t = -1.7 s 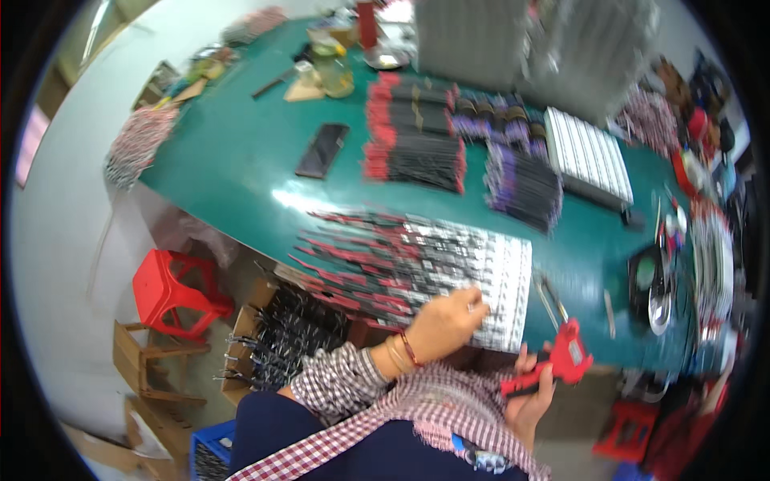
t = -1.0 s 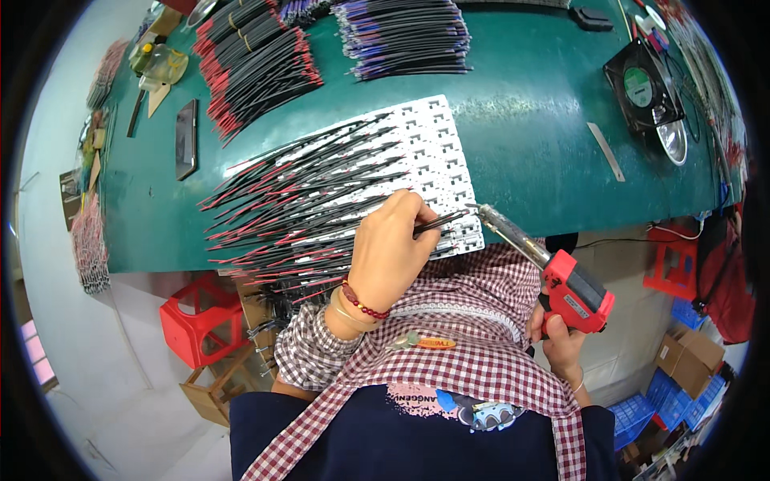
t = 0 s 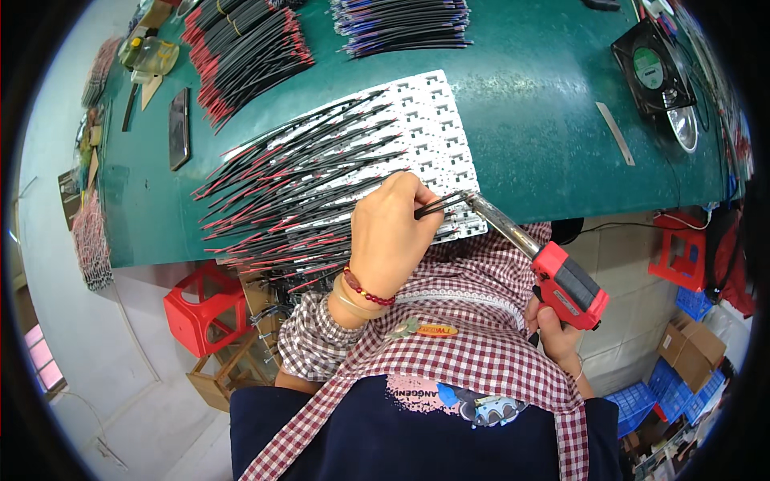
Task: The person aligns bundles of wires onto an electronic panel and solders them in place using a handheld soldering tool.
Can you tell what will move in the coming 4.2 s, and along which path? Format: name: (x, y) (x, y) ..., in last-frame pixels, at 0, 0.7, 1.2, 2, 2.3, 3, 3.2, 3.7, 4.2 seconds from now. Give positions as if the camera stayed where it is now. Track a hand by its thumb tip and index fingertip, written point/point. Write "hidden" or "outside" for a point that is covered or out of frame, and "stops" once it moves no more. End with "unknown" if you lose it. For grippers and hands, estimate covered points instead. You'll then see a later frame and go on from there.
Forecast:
red soldering gun: (557, 274) (553, 270) (556, 272) (581, 268) (581, 269) (559, 257) (558, 259) (565, 266) (556, 266)
small bunch of red-tipped black wires: (433, 207) (434, 205) (436, 201) (437, 175) (429, 170) (431, 181) (433, 183) (435, 182) (437, 171)
left hand: (430, 208)/(423, 203) (431, 207)/(423, 202) (432, 205)/(423, 199) (431, 189)/(423, 184) (430, 182)/(423, 174) (434, 186)/(418, 191) (435, 185)/(418, 190) (436, 186)/(419, 190) (436, 182)/(423, 177)
right hand: (542, 309)/(531, 306) (533, 306)/(530, 285) (540, 308)/(536, 283) (561, 306)/(557, 270) (560, 308)/(557, 271) (543, 297)/(538, 271) (539, 298)/(532, 287) (544, 304)/(538, 300) (537, 304)/(531, 294)

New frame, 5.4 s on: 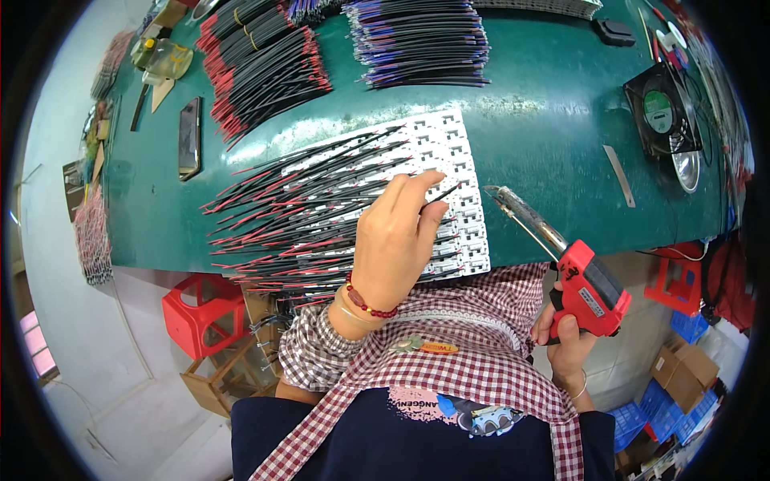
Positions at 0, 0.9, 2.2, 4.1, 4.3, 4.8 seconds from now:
red soldering gun: (582, 278) (561, 283) (556, 287) (635, 259) stops
small bunch of red-tipped black wires: (436, 200) (443, 207) (450, 207) hidden hidden hidden
left hand: (441, 208)/(435, 200) (439, 211)/(426, 218) (435, 213)/(435, 207) (264, 63)/(261, 45) (278, 75)/(271, 64) (278, 66)/(278, 62)
right hand: (568, 319)/(559, 280) (548, 322)/(540, 297) (540, 323)/(530, 322) (616, 293)/(611, 258) stops

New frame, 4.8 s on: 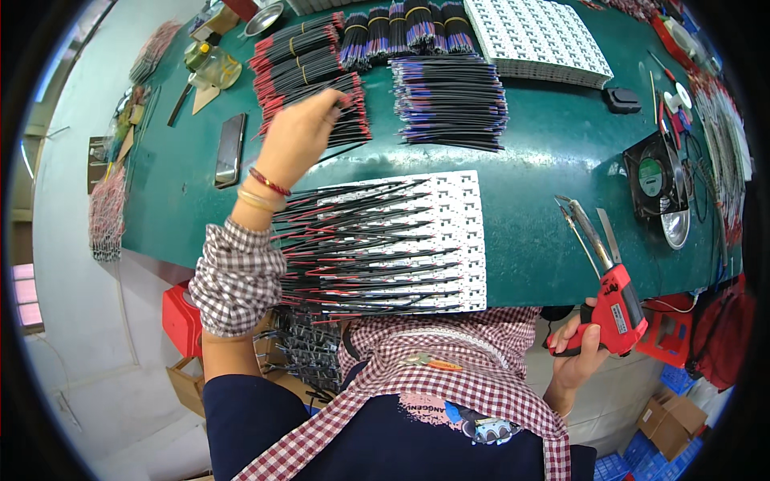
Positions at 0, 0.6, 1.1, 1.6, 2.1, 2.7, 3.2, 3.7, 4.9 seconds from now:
red soldering gun: (616, 298) (593, 294) (557, 305) (543, 305) (549, 308) (540, 312) (552, 315) (561, 305) (556, 244)
small bunch of red-tipped black wires: (342, 106) (437, 234) (438, 238) (442, 236) (445, 237) (450, 227) (453, 230) (440, 223) (465, 283)
left hand: (337, 107)/(337, 103) (441, 238)/(440, 225) (442, 243)/(434, 237) (444, 237)/(433, 237) (447, 241)/(435, 239) (445, 234)/(439, 229) (446, 237)/(441, 230) (440, 223)/(437, 217) (474, 289)/(474, 279)
right hand: (598, 324)/(594, 297) (576, 325)/(569, 294) (546, 336)/(538, 330) (526, 336)/(521, 334) (530, 340)/(525, 338) (521, 343)/(517, 343) (532, 345)/(527, 338) (544, 337)/(542, 307) (506, 285)/(518, 259)

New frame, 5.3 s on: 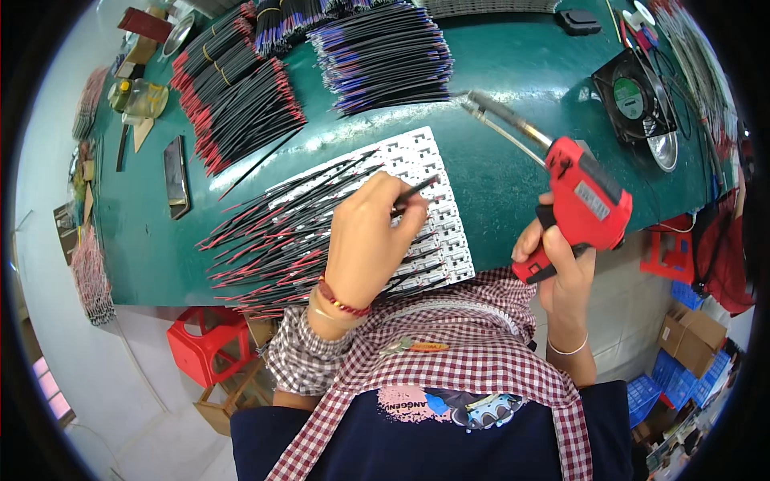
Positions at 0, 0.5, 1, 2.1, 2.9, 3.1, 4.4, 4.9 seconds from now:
red soldering gun: (575, 183) (533, 246) (526, 249) (557, 250) (543, 242) (536, 240) stops
small bunch of red-tipped black wires: (410, 192) (409, 179) (410, 182) (416, 178) (397, 181) (394, 178) (405, 177) (401, 175)
left hand: (422, 206)/(409, 204) (406, 189)/(389, 197) (406, 193)/(391, 201) (407, 191)/(396, 188) (394, 186)/(384, 188) (394, 184)/(382, 190) (401, 189)/(392, 186) (399, 185)/(390, 184)
right hand: (550, 230)/(549, 193) (521, 279)/(518, 258) (508, 288)/(511, 275) (537, 283)/(533, 256) (528, 276)/(525, 250) (519, 274)/(517, 248) stops

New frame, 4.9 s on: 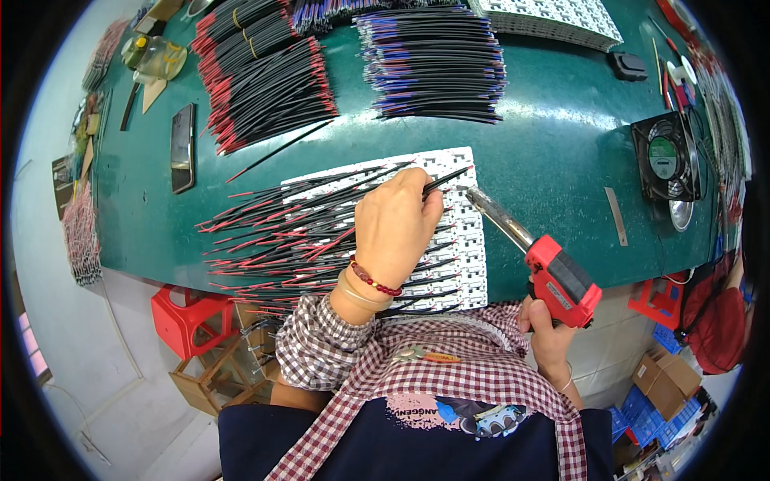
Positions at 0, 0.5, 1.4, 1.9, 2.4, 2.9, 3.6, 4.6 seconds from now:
red soldering gun: (551, 269) (550, 267) (551, 270) (552, 271) (599, 265) (560, 255) (547, 253) (555, 251)
small bunch of red-tipped black wires: (438, 182) (440, 182) (444, 183) (452, 188) (444, 165) (427, 168) (435, 172) (437, 173)
right hand: (532, 301)/(535, 278) (531, 298)/(532, 277) (533, 301)/(535, 281) (530, 303)/(530, 281) (577, 294)/(577, 264) (543, 287)/(541, 263) (533, 284)/(530, 286) (538, 285)/(538, 267)

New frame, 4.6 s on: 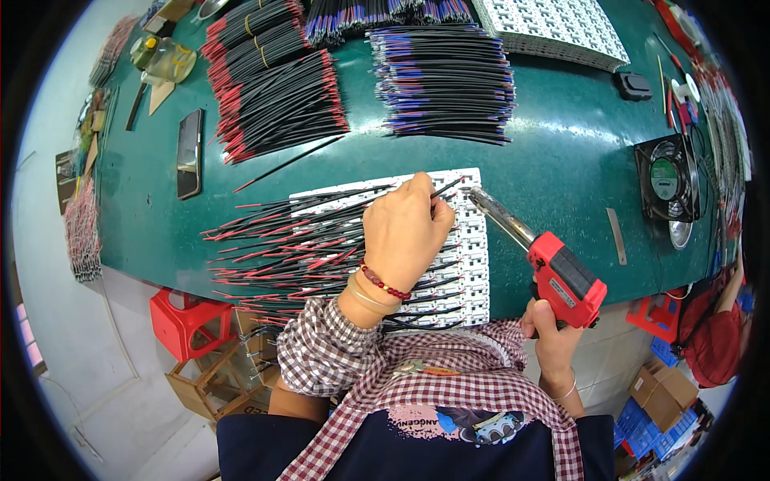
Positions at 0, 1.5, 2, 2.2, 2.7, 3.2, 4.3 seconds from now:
red soldering gun: (555, 267) (547, 269) (574, 263) (580, 259) (557, 251) stops
small bunch of red-tipped black wires: (442, 190) (441, 180) (450, 183) (446, 171) (449, 180) stops
left hand: (436, 202)/(424, 205) (432, 195)/(427, 191) (435, 194)/(434, 189) (438, 178)/(435, 175) (436, 181)/(426, 185) (441, 181)/(433, 181) (438, 180)/(436, 182)
right hand: (537, 300)/(537, 282) (530, 301)/(531, 288) (550, 297)/(551, 270) (560, 292)/(556, 286) (540, 287)/(539, 280) (547, 285)/(546, 268) (544, 286)/(542, 272)

